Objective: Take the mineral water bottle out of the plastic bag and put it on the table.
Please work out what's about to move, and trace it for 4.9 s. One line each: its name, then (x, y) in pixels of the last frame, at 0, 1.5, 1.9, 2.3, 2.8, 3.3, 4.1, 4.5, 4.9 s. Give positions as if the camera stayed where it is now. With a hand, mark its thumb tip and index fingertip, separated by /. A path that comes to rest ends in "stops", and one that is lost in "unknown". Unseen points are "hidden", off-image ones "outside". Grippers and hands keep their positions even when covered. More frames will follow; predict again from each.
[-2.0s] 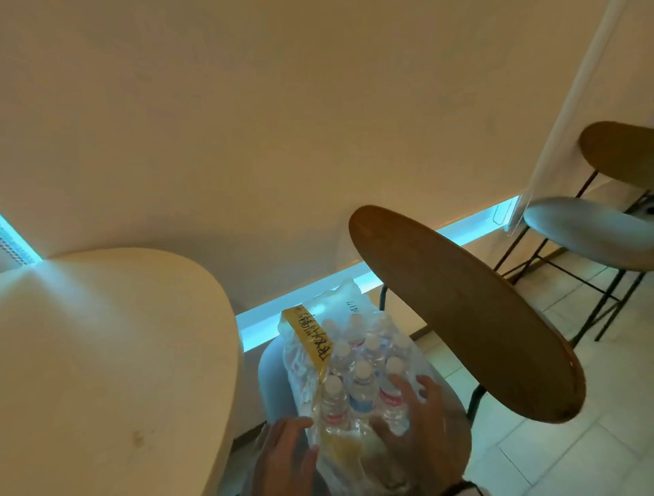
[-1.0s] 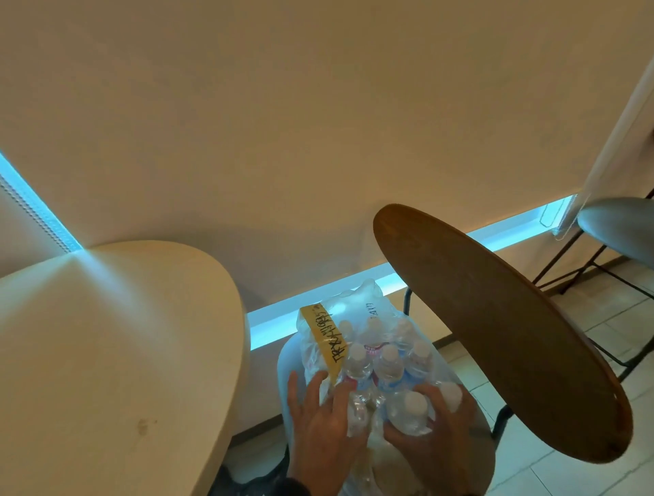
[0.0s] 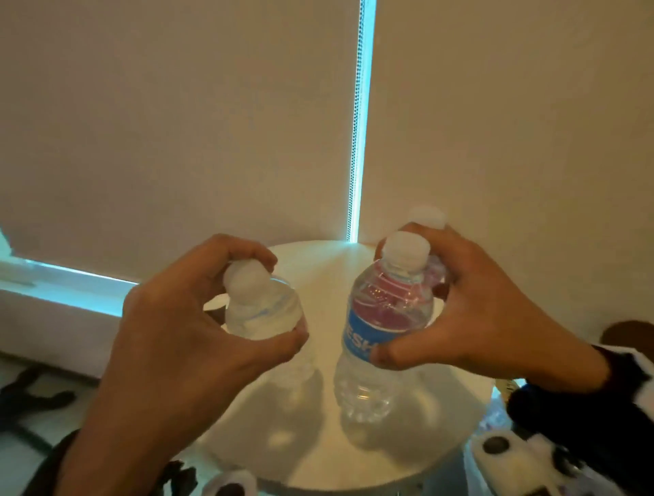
water bottle with pink and blue label: (270, 322) (206, 254) stops
water bottle with pink and blue label: (381, 327) (248, 284) stops
water bottle with pink and blue label: (429, 256) (268, 253) stops
water bottle with pink and blue label: hidden hidden hidden hidden hidden outside (417, 341) (298, 332) (304, 328)
water bottle with pink and blue label: hidden hidden hidden outside outside outside (485, 299) (344, 289) (333, 291)
right hand: (379, 375)/(374, 274) (271, 324)/(273, 243) (601, 374)/(609, 352) outside/(627, 495) outside/(632, 494) outside (458, 291)/(462, 234) (325, 281)/(319, 236) (311, 287)/(304, 225)

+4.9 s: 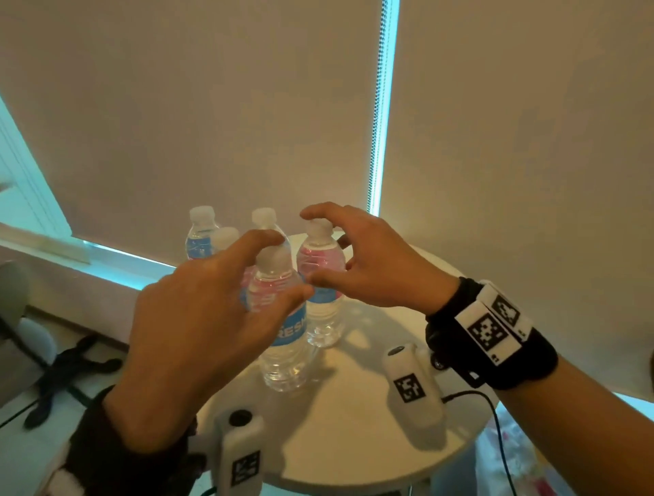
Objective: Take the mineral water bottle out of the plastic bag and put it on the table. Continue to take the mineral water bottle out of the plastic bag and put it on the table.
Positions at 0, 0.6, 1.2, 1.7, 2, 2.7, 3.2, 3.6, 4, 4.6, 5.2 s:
water bottle with pink and blue label: (280, 319) (289, 306) stops
water bottle with pink and blue label: (321, 283) (347, 266) stops
water bottle with pink and blue label: hidden hidden hidden hidden outside outside outside (525, 360) (387, 338) (394, 336) (407, 294)
water bottle with pink and blue label: hidden hidden (590, 489) outside outside outside outside (462, 287) (385, 281) (393, 278) (399, 236)
left hand: (327, 290)/(290, 242) outside (541, 486)/(551, 451) (548, 476)/(560, 449) outside/(598, 483) outside outside (481, 345)/(450, 266) (400, 327)/(331, 255) (418, 344)/(325, 269) outside
right hand: (303, 277)/(301, 215) (605, 430)/(614, 412) (556, 487)/(582, 458) outside/(593, 475) outside outside outside (427, 267)/(434, 226) (361, 263)/(369, 226) (371, 272)/(386, 221) outside

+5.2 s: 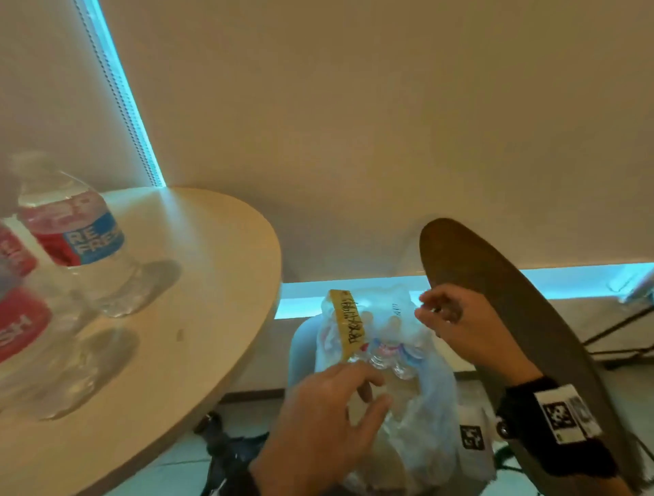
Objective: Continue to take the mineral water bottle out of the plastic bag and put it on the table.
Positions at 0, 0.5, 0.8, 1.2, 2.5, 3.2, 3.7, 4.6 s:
water bottle with pink and blue label: hidden (394, 341) (394, 338) (392, 360) (131, 303) (121, 278) (129, 271) (129, 271)
water bottle with pink and blue label: (414, 353) (414, 353) (417, 352) (418, 369) (250, 211) (168, 227) (168, 216) (168, 216)
left hand: (396, 404)/(386, 383) (399, 358)/(389, 323) (404, 344)/(386, 318) (400, 368)/(398, 350) (149, 286)/(123, 182) (115, 220)/(84, 146) (183, 221)/(136, 151) (361, 366)/(347, 351)
right hand: (416, 313)/(419, 304) (397, 365)/(418, 345) (403, 356)/(426, 342) (399, 370)/(424, 360) (228, 192)/(239, 142) (131, 208)/(137, 164) (265, 209)/(276, 179) (365, 347)/(363, 349)

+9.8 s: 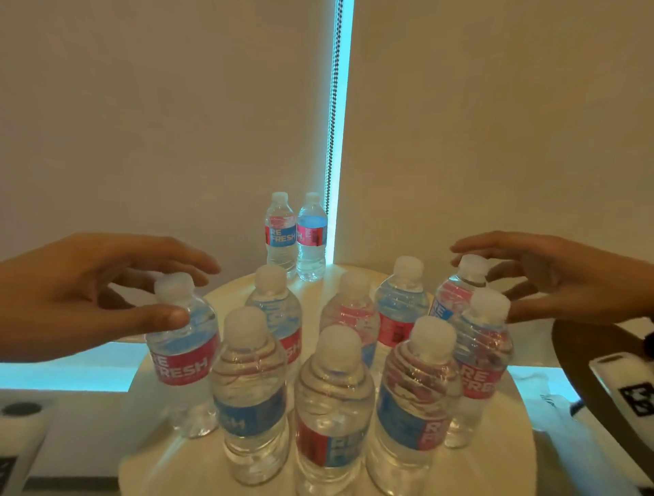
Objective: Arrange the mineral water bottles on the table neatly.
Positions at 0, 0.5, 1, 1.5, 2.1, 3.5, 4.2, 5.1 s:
water bottle with pink and blue label: (185, 356) (200, 308) (318, 238) (343, 243) (343, 240) (365, 225) stops
water bottle with pink and blue label: (276, 322) (276, 322) (276, 322) (276, 322) (276, 322) (275, 328) (282, 254) (279, 254)
water bottle with pink and blue label: (400, 312) (400, 312) (400, 312) (400, 312) (400, 312) (398, 311) (329, 243) (315, 251)
water bottle with pink and blue label: (456, 295) (451, 289) (394, 236) (375, 239) (374, 237) (388, 227) stops
left hand: (170, 323)/(197, 270) (201, 271)/(216, 250) (333, 195)/(324, 191) (366, 206)/(350, 197) (362, 211)/(350, 194) (271, 298)/(294, 278) (300, 211)/(288, 207) (295, 216)/(285, 208)
right hand: (500, 318)/(455, 251) (468, 285)/(441, 240) (394, 221)/(390, 194) (372, 225)/(371, 200) (370, 226)/(368, 195) (414, 313)/(375, 280) (322, 229)/(327, 208) (300, 234)/(307, 213)

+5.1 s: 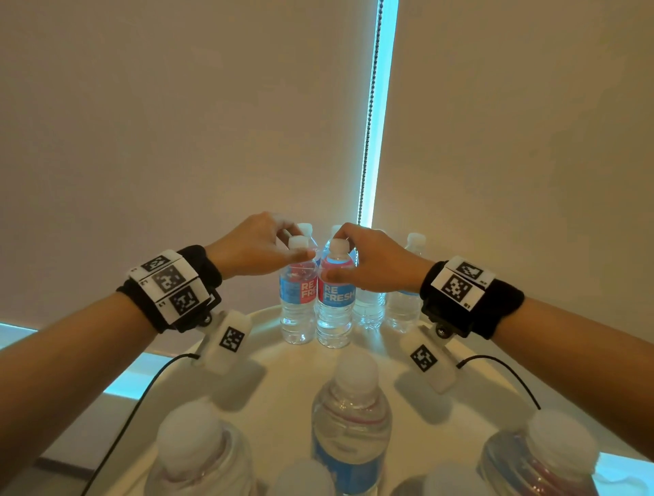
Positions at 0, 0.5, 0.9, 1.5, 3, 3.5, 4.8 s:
water bottle with pink and blue label: (196, 458) (196, 458) (196, 458) (248, 425) (377, 300) (382, 312) hidden
water bottle with pink and blue label: (304, 481) (304, 481) (304, 481) (304, 481) (304, 481) (304, 481) (283, 347)
water bottle with pink and blue label: (350, 430) (350, 430) (350, 430) (367, 401) (419, 302) (423, 312) hidden
water bottle with pink and blue label: (542, 458) (542, 458) (542, 458) (542, 458) (542, 458) (542, 458) (393, 330)
left hand: (316, 252)/(308, 241) (271, 240)/(265, 223) (181, 383)/(243, 323) (244, 378)/(272, 346) (406, 267)/(384, 254) (352, 238)/(355, 237) (310, 383)/(317, 284)
right hand: (320, 273)/(331, 248) (352, 259)/(350, 232) (379, 363)/(326, 332) (381, 345)/(339, 324) (415, 266)/(421, 255) (508, 259)/(497, 267) (384, 353)/(393, 263)

